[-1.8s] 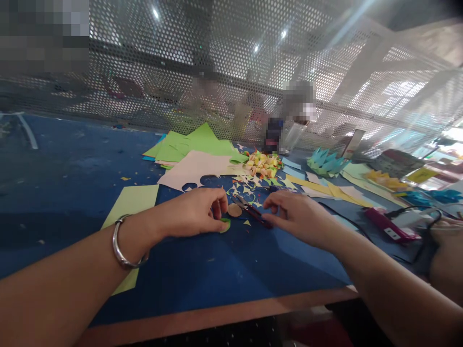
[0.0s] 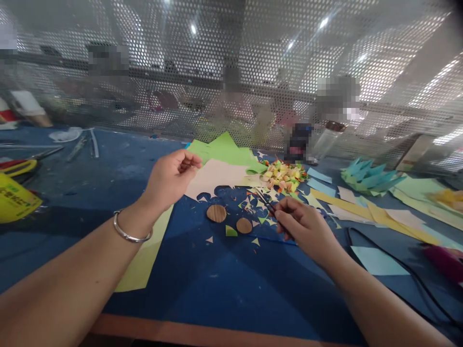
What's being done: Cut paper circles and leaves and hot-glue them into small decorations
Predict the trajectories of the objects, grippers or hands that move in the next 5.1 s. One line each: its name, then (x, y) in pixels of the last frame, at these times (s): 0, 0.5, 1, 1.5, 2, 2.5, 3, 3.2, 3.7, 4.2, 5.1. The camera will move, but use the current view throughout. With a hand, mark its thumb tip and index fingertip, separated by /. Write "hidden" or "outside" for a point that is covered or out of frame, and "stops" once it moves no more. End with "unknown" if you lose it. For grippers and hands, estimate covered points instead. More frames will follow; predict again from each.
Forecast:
small dark-handled thread snips: (269, 205) (268, 209) (270, 200) (261, 211) (253, 223) (253, 231) (254, 232) (254, 232) (254, 232) (253, 234) (252, 236)
long pale yellow paper sheet: (147, 245) (148, 244) (157, 235) (188, 262) (183, 254) (181, 255) (182, 257) (183, 257) (183, 259) (184, 262) (192, 266)
left hand: (197, 170)/(200, 164) (171, 199)/(166, 191) (184, 206)/(182, 201) (234, 221)/(227, 231) (227, 216)/(226, 222) (227, 216)/(222, 224) (229, 218)/(217, 229) (230, 220)/(215, 229) (231, 221)/(218, 231) (232, 224)/(215, 231) (232, 232)/(220, 237)
right hand: (275, 213)/(278, 219) (274, 215)/(277, 222) (274, 217)/(282, 214) (256, 219)/(253, 219) (252, 225)/(254, 236) (244, 236)/(248, 239) (245, 236)/(253, 245) (246, 236)/(255, 246) (247, 235)/(257, 247) (245, 238)/(257, 249) (243, 239)/(256, 251)

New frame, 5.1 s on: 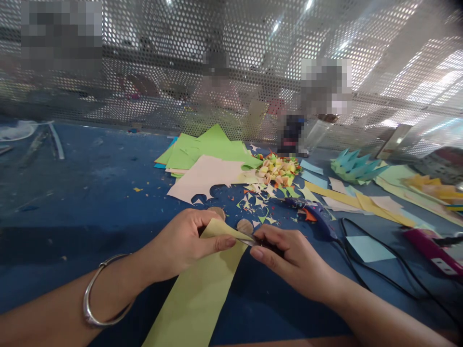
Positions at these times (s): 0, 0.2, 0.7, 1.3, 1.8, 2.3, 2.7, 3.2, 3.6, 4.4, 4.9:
long pale yellow paper sheet: (198, 289) (200, 289) (202, 290) (203, 291) (206, 292) (207, 295) (208, 297) (212, 298) (215, 295) (222, 299) (225, 301)
left hand: (240, 244)/(225, 248) (240, 245)/(225, 250) (242, 244)/(226, 252) (242, 243)/(223, 255) (244, 244)/(226, 260) (246, 247)/(229, 262) (248, 249)/(231, 263) (249, 251)/(234, 267) (244, 248)/(241, 266) (247, 250)/(230, 272) (249, 256)/(235, 275)
right hand: (251, 249)/(264, 259) (251, 251)/(265, 259) (251, 250)/(265, 259) (252, 248)/(266, 259) (252, 248)/(269, 260) (252, 247)/(272, 260) (252, 251)/(272, 263) (251, 249)/(272, 262) (251, 248)/(271, 260) (251, 251)/(273, 262) (250, 253)/(272, 265)

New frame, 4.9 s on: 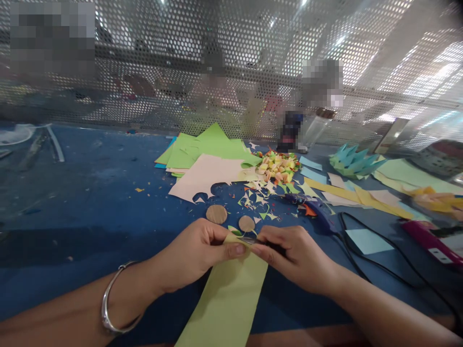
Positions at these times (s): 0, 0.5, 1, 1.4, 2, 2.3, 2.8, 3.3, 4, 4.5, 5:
small dark-handled thread snips: (259, 242) (259, 242) (259, 244) (258, 247) (257, 248) (257, 247) (253, 238) (280, 218) (280, 219) (275, 220) (273, 223)
long pale yellow paper sheet: (229, 294) (235, 291) (240, 295) (241, 297) (242, 300) (240, 301) (232, 297) (157, 248) stops
thin yellow paper strip: hidden hidden hidden hidden hidden hidden hidden (245, 250) (246, 229) (247, 214) (241, 215)
left hand: (252, 250)/(239, 269) (249, 244)/(245, 271) (253, 246)/(254, 275) (254, 250)/(253, 279) (258, 256)/(238, 282) (257, 258)/(239, 281) (251, 250)/(241, 271) (168, 177)/(168, 172) (248, 242)/(250, 242) (244, 219)/(240, 225) (251, 212)/(239, 197)
right hand: (252, 247)/(274, 258) (253, 248)/(274, 258) (253, 252)/(275, 261) (253, 254)/(272, 264) (252, 256)/(272, 265) (252, 255)/(273, 265) (253, 243)/(273, 257) (266, 221)/(277, 235) (264, 218)/(274, 228) (261, 221)/(277, 230) (267, 225)/(277, 228)

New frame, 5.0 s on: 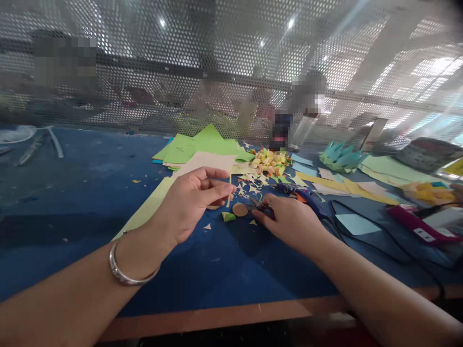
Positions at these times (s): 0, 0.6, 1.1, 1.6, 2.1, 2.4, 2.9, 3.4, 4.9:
small dark-handled thread snips: (263, 208) (256, 218) (270, 216) (272, 211) (271, 215) (271, 218) hidden hidden hidden
thin yellow paper strip: (229, 191) (237, 196) (246, 205) (249, 211) (246, 211) (244, 208) (247, 204) (248, 208) (251, 203)
left hand: (238, 185)/(228, 176) (246, 194)/(235, 186) (254, 202)/(246, 204) (259, 212)/(254, 217) (256, 202)/(248, 207) (253, 197)/(245, 201) (258, 208)/(253, 215) (260, 213)/(251, 218) (255, 218)/(254, 225)
right hand: (258, 210)/(268, 213) (251, 217)/(246, 207) (255, 213)/(251, 213) (252, 210)/(253, 210) (254, 203)/(253, 205) (252, 215)/(247, 212) (251, 208)/(253, 208) (250, 207)/(253, 205) (251, 206)/(256, 198)

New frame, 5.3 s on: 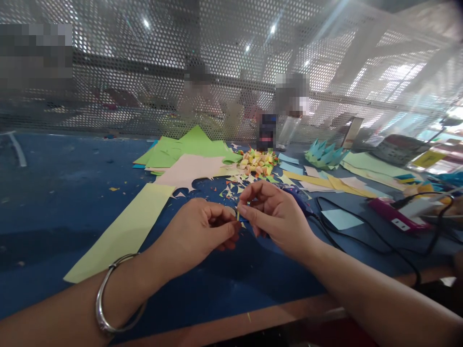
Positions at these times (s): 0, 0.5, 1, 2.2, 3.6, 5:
small dark-handled thread snips: hidden (253, 217) hidden (277, 230) hidden hidden
thin yellow paper strip: (238, 214) (218, 189) (219, 191) (220, 191) (245, 208) (220, 207)
thin blue rod tool: hidden hidden hidden (262, 203) (261, 190) (242, 209)
left hand: (241, 225)/(241, 238) (230, 201)/(227, 209) (227, 199)/(224, 205) (228, 198)/(223, 207) (243, 209)/(247, 234) (230, 210)/(222, 205)
right hand: (237, 208)/(243, 202) (246, 220)/(244, 217) (256, 221)/(253, 225) (259, 203)/(259, 202) (247, 204)/(241, 204) (230, 211)/(232, 224)

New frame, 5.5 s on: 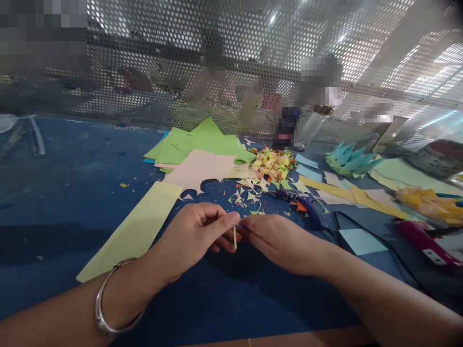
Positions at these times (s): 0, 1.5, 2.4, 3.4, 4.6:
thin blue rod tool: (245, 227) (256, 231) stops
left hand: (243, 218)/(234, 235) (243, 228)/(239, 230) (238, 230)/(240, 231) (237, 225)/(233, 237) (237, 232)/(234, 235)

